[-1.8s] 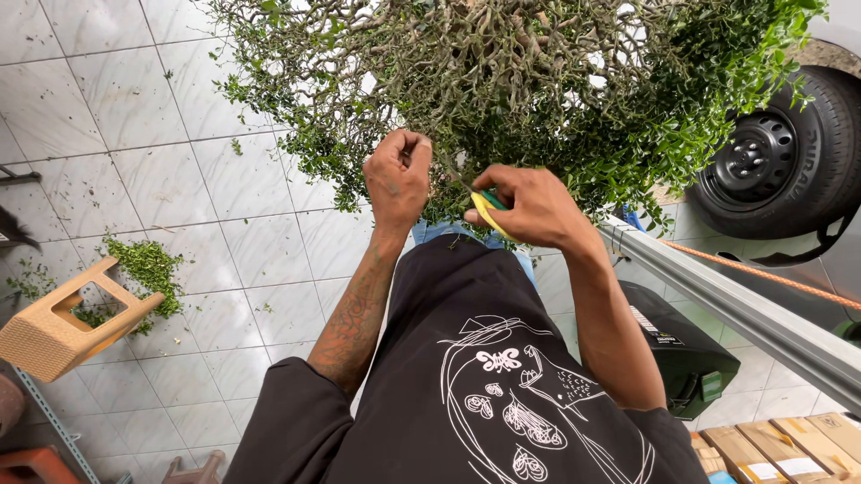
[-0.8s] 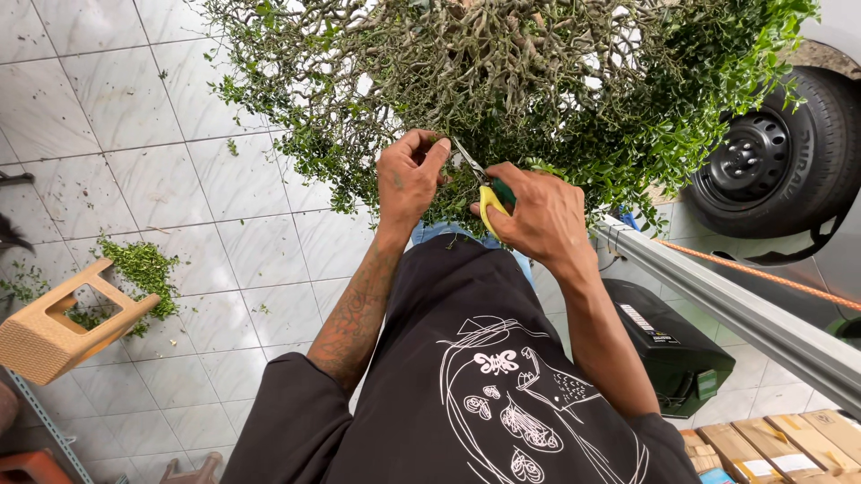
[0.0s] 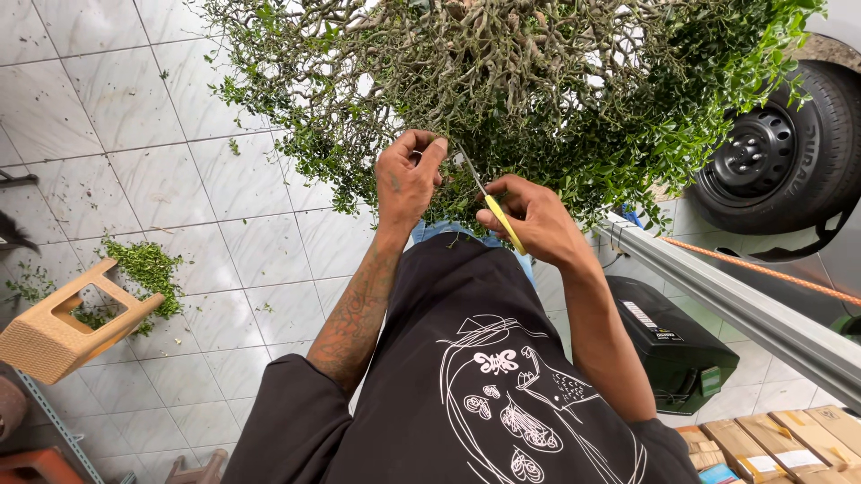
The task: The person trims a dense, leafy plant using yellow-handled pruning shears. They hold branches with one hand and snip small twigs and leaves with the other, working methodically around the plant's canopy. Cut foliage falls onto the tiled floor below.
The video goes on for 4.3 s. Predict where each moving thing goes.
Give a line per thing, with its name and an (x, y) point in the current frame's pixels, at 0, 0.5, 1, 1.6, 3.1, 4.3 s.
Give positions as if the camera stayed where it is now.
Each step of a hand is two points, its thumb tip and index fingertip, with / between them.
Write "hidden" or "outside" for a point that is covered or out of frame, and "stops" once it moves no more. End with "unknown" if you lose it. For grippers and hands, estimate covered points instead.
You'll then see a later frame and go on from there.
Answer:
yellow and green handled pruning shears: (488, 199) (488, 202) (487, 203) (478, 198) (577, 229) (545, 312)
left hand: (440, 145)/(443, 147) (445, 149)/(450, 151) (450, 160)/(449, 155) (432, 151)/(436, 158) (497, 199)/(519, 158) (415, 298)/(412, 290)
right hand: (477, 215)/(480, 195) (480, 220)/(482, 199) (479, 221)/(480, 198) (468, 211)/(464, 196) (557, 251)/(565, 215) (538, 322)/(535, 295)

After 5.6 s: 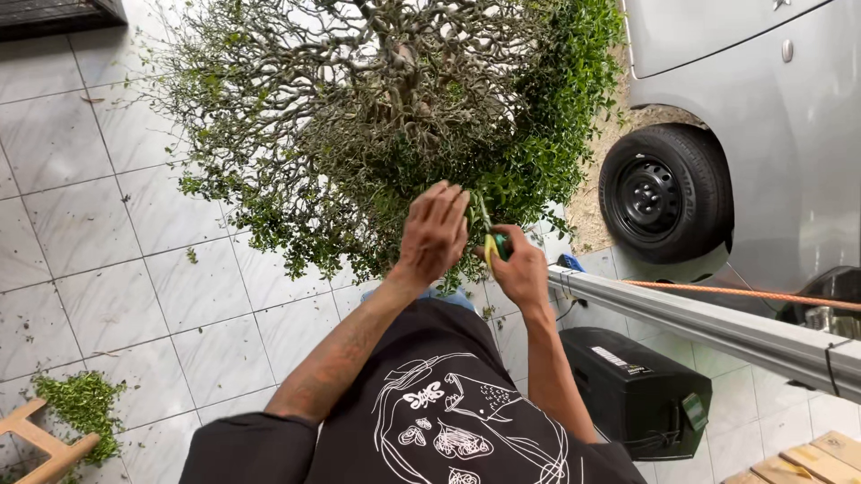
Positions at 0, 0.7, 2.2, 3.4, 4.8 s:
yellow and green handled pruning shears: (490, 234) (487, 188) (449, 215) (452, 224) (465, 233)
left hand: (464, 217)/(468, 194) (470, 216)/(478, 183) (404, 182)/(388, 183) (415, 195)/(418, 198) (428, 192)/(429, 202)
right hand: (480, 246)/(489, 231) (492, 200)/(495, 182) (452, 231)/(459, 202) (447, 233)/(442, 221) (465, 244)/(456, 231)

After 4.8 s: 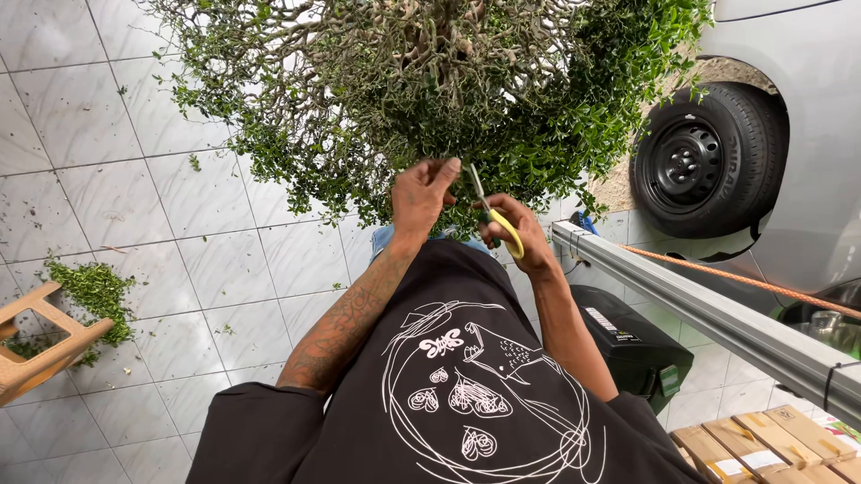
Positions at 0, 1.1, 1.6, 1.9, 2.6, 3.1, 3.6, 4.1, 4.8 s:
yellow and green handled pruning shears: (490, 211) (494, 218) (473, 181) (461, 172) (455, 169) (448, 166) (444, 169) (444, 176) (437, 164)
left hand: (455, 162)/(454, 171) (433, 189)/(439, 190) (443, 140)/(426, 122) (422, 141)/(419, 134) (420, 143)/(420, 141) (412, 141)/(394, 118) (419, 150)/(418, 139) (388, 126)/(393, 125) (403, 129)/(405, 130)
right hand: (488, 226)/(479, 206) (494, 234)/(485, 218) (468, 201)/(476, 173) (462, 190)/(470, 159) (456, 191)/(463, 159) (451, 188)/(456, 156) (451, 190)/(451, 163) (441, 196)/(449, 166) (439, 177)/(445, 149)

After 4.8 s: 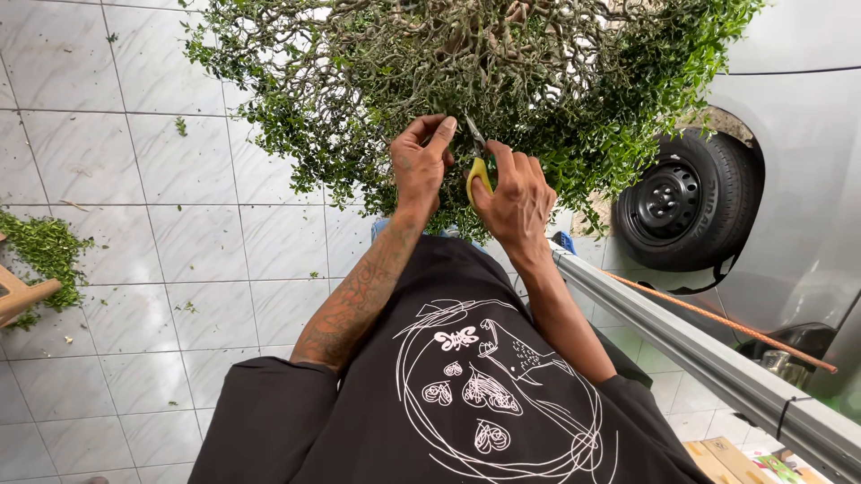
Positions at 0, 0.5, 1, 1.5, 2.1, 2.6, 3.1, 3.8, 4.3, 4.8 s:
yellow and green handled pruning shears: (480, 159) (485, 161) (484, 158) (483, 160) (482, 150) (483, 159) (488, 131) (484, 124) (514, 159) (523, 176)
left hand: (454, 119)/(453, 120) (453, 117)/(452, 116) (456, 123)/(452, 123) (457, 125)/(452, 125) (456, 126)/(452, 124) (452, 129)/(449, 127) (452, 132)/(449, 127) (450, 129)/(448, 125) (421, 119)/(423, 116) (433, 132)/(431, 124)
right hand: (479, 171)/(490, 145) (481, 173)/(495, 155) (486, 174)/(494, 145) (487, 179)/(495, 148) (490, 165)/(490, 138) (495, 178)/(495, 148) (508, 148)/(493, 125) (502, 130)/(486, 114) (522, 179)/(521, 141) (507, 192)/(528, 163)

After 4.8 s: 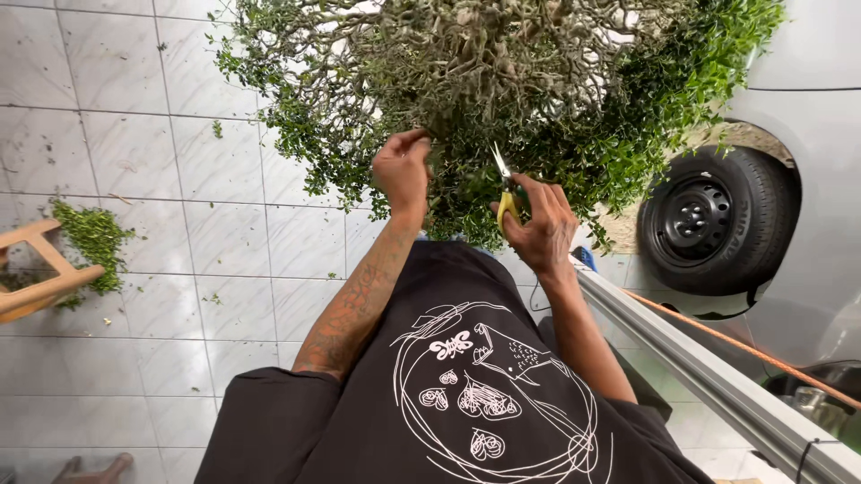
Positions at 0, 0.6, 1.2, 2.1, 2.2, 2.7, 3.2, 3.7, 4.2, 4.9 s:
yellow and green handled pruning shears: (509, 188) (501, 208) (458, 175) (450, 174) (451, 172) (459, 172) stops
right hand: (493, 203)/(514, 176) (489, 225)/(495, 194) (458, 196)/(469, 166) (450, 190)/(460, 162) (445, 187)/(458, 162) (453, 189)/(465, 167) (463, 189)/(467, 161) (463, 196)/(467, 165) (462, 193)/(464, 159) (451, 195)/(464, 168)

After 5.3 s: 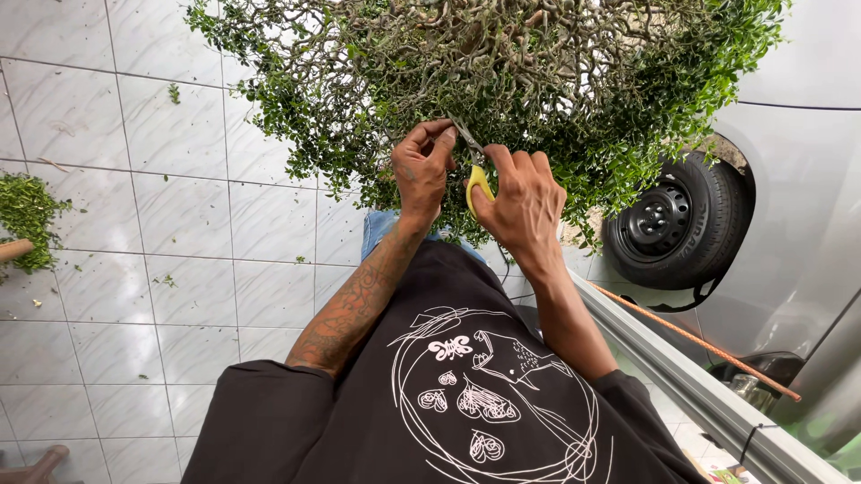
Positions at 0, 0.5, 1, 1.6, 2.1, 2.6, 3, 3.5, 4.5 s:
yellow and green handled pruning shears: (478, 163) (489, 169) (476, 185) (462, 170) (464, 166) (468, 166) (470, 170) (479, 169) (467, 171)
left hand: (454, 129)/(454, 120) (456, 121)/(452, 117) (439, 123)/(441, 122) (435, 122)/(440, 126) (438, 125)/(444, 130) (437, 125)/(444, 129) (436, 128)/(444, 131) (440, 127)/(446, 129) (427, 119)/(435, 125)
right hand: (482, 185)/(488, 153) (483, 192)/(497, 164) (461, 201)/(474, 177) (454, 189)/(470, 164) (462, 183)/(475, 155) (466, 186)/(477, 153) (468, 191)/(479, 158) (484, 185)/(484, 154) (460, 188)/(462, 166)

